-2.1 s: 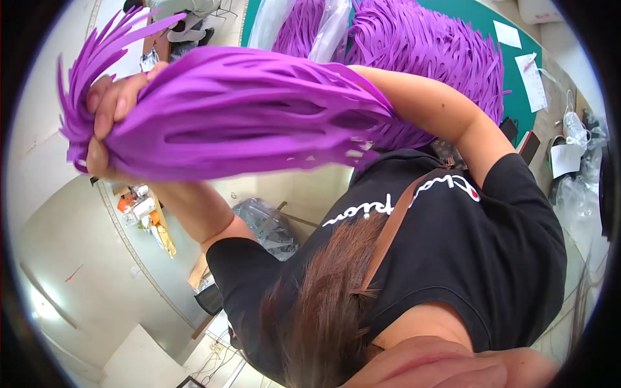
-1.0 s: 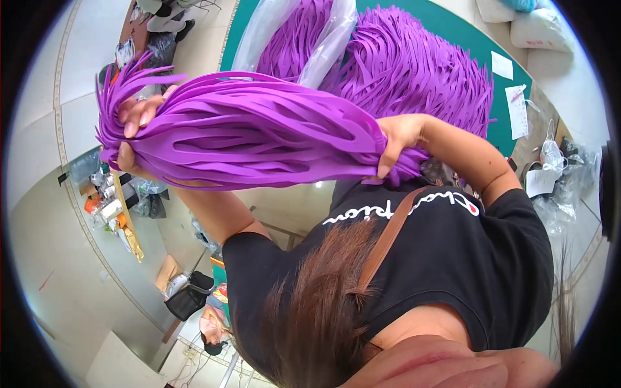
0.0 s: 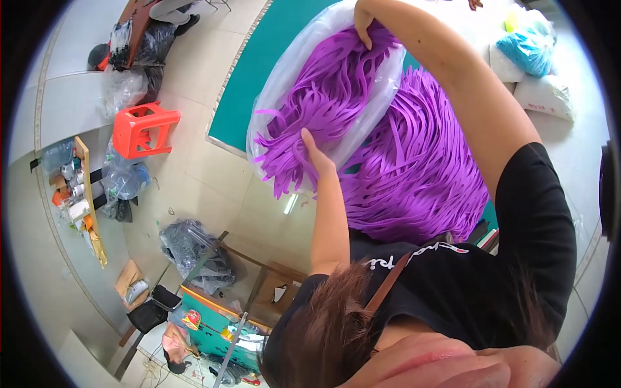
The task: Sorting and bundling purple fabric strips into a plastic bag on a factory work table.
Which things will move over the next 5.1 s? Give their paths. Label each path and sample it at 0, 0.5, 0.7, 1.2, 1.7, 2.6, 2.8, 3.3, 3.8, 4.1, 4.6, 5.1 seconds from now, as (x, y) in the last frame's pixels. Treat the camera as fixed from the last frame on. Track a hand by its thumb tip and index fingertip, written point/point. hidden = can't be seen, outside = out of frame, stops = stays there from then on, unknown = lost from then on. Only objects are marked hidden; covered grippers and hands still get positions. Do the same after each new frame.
bundle of purple strips: (325, 97) (335, 94) (334, 90) (327, 80) (328, 87) (334, 75) stops
bundle of purple strips: hidden hidden hidden hidden hidden hidden hidden hidden hidden (447, 202) (462, 207) (475, 226)
clear plastic bag: (325, 97) (339, 99) (340, 101) (326, 97) (332, 88) stops
left hand: (303, 130)/(303, 124) (312, 189)/(290, 173) (304, 182)/(276, 178) (310, 115)/(289, 105) (328, 103)/(302, 86) (421, 205)/(434, 201) (430, 234)/(448, 226) (440, 233)/(453, 227) (458, 218)/(471, 213) (459, 200)/(468, 185) (459, 201)/(466, 187) (493, 225)/(493, 206)
right hand: (374, 42)/(385, 31) (360, 18)/(364, 5) (358, 18)/outside (355, 11)/(360, 2) (338, 19)/(343, 22) (467, 238)/(464, 236) (443, 242)/(440, 240) (482, 183)/(480, 186) (483, 165)/(481, 178) (468, 166)/(477, 176) (485, 188)/(484, 182) (496, 204)/(499, 194)

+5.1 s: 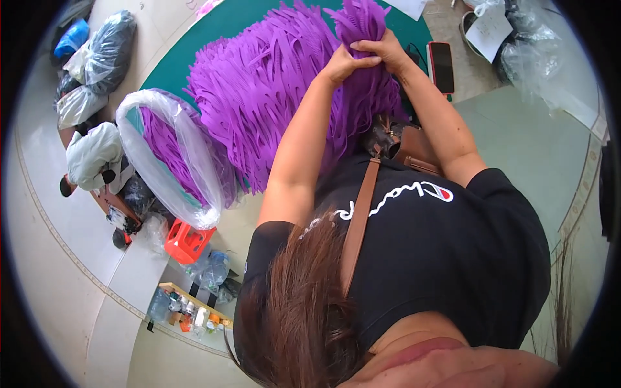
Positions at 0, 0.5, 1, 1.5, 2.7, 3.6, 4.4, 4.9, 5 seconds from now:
bundle of purple strips: (365, 85) (368, 96) (355, 115) (366, 124) (349, 108) (349, 111) (355, 107) (363, 117) (361, 134)
small pink-handled scissors: hidden hidden (379, 52) (389, 103) (352, 95) (406, 29) stops
left hand: (379, 64)/(368, 42) (379, 70)/(385, 63) (346, 101)/(347, 83) (361, 115)/(361, 93) (329, 87)/(347, 59) (328, 88)/(344, 63) (344, 85)/(362, 73) (347, 111)/(352, 104) (356, 139)/(360, 128)
right hand: (355, 43)/(353, 29) (327, 56)/(339, 36) (374, 50)/(371, 58) (390, 102)/(388, 112) (354, 119)/(359, 111) (342, 103)/(338, 71) (374, 104)/(367, 78) (407, 130)/(395, 106) (416, 118)/(402, 98)

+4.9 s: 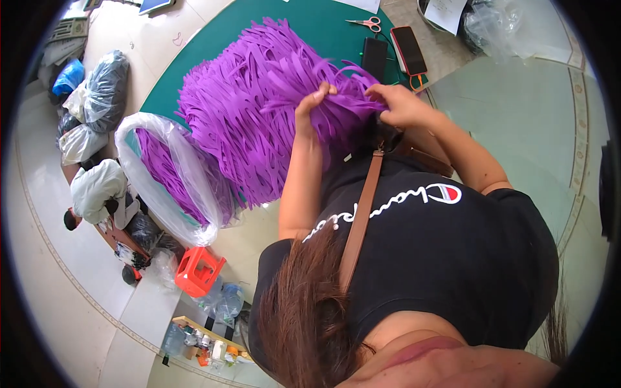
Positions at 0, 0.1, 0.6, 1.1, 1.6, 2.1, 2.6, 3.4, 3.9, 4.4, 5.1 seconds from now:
bundle of purple strips: (340, 109) (339, 120) (371, 227) (212, 318) (141, 324) (152, 273) (164, 196) (162, 172) stops
clear plastic bag: (173, 178) (173, 178) (173, 178) (173, 178) (173, 178) (173, 178) (173, 178) (173, 178) (192, 179) (166, 207) (187, 172)
left hand: (316, 97)/(321, 91) (328, 118)/(331, 109) (303, 328)/(293, 332) outside (127, 344)/(113, 335) (103, 289)/(103, 279) (125, 154)/(130, 148) (140, 190)/(134, 185) (209, 228)/(213, 226) (189, 264)/(186, 264) (146, 172)/(156, 173)
right hand: (383, 110)/(367, 90) (391, 98)/(374, 84) (339, 74)/(330, 73) (356, 93)/(364, 96) (123, 178)/(127, 163) (172, 249)/(182, 263) (180, 221)/(180, 236) (225, 231)/(228, 233) (220, 206)/(222, 197) (175, 203)/(179, 195) (159, 119)/(157, 115)

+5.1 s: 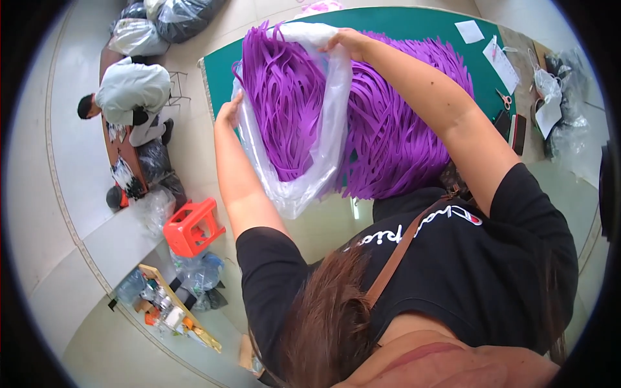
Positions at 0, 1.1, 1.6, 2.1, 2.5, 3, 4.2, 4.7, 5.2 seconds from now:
clear plastic bag: (294, 118) (293, 110) (293, 110) (293, 110) (291, 110) (298, 106) (294, 108) (301, 112) (298, 116)

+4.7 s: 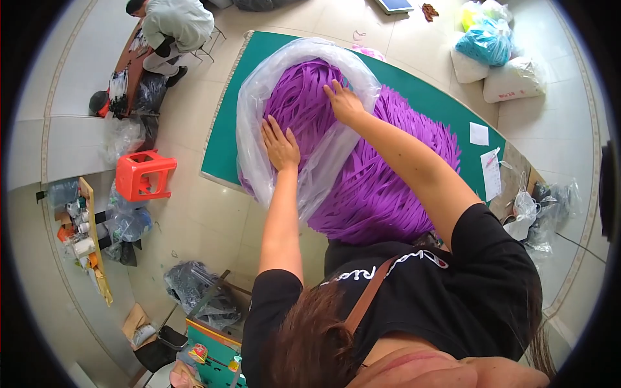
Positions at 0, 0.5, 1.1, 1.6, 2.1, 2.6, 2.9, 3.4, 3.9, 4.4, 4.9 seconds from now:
left hand: (289, 128)/(270, 117) (306, 161)/(295, 141) (377, 209)/(382, 201) (380, 227)/(384, 218) (380, 215)/(386, 211) (441, 188)/(449, 185) (436, 171)/(438, 166) (436, 169)/(432, 159) (438, 148)/(431, 144) (441, 191)/(440, 179) (436, 186)/(446, 174)
right hand: (337, 105)/(323, 88) (423, 192)/(418, 177) (444, 199)/(444, 197) (446, 162)/(439, 173) (436, 162)/(433, 165) (448, 170)/(443, 170) (451, 177)/(445, 176) (443, 174)/(445, 168) (454, 193)/(451, 191) (454, 188)/(450, 185) (453, 182)/(450, 177)

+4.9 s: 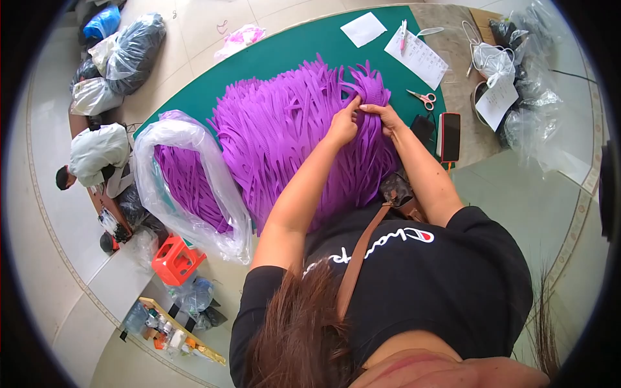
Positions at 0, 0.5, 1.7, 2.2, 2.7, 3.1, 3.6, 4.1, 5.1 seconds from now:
bundle of purple strips: (370, 144) (376, 146) (462, 287) outside outside (178, 289) (183, 201) (192, 202) (191, 194)
clear plastic bag: (192, 187) (192, 187) (192, 187) (192, 187) (192, 187) (192, 187) (192, 187) (201, 194) (206, 173)
left hand: (351, 123)/(356, 101) (354, 127)/(354, 111) (362, 112)/(366, 96) (349, 267)/(282, 141) (262, 310)/(310, 273) (255, 270)/(247, 238) (218, 213)/(216, 201) (196, 240)/(200, 232) (242, 218)/(221, 213)
right hand: (364, 107)/(360, 101) (387, 113)/(381, 111) (561, 325)/(588, 276) unknown

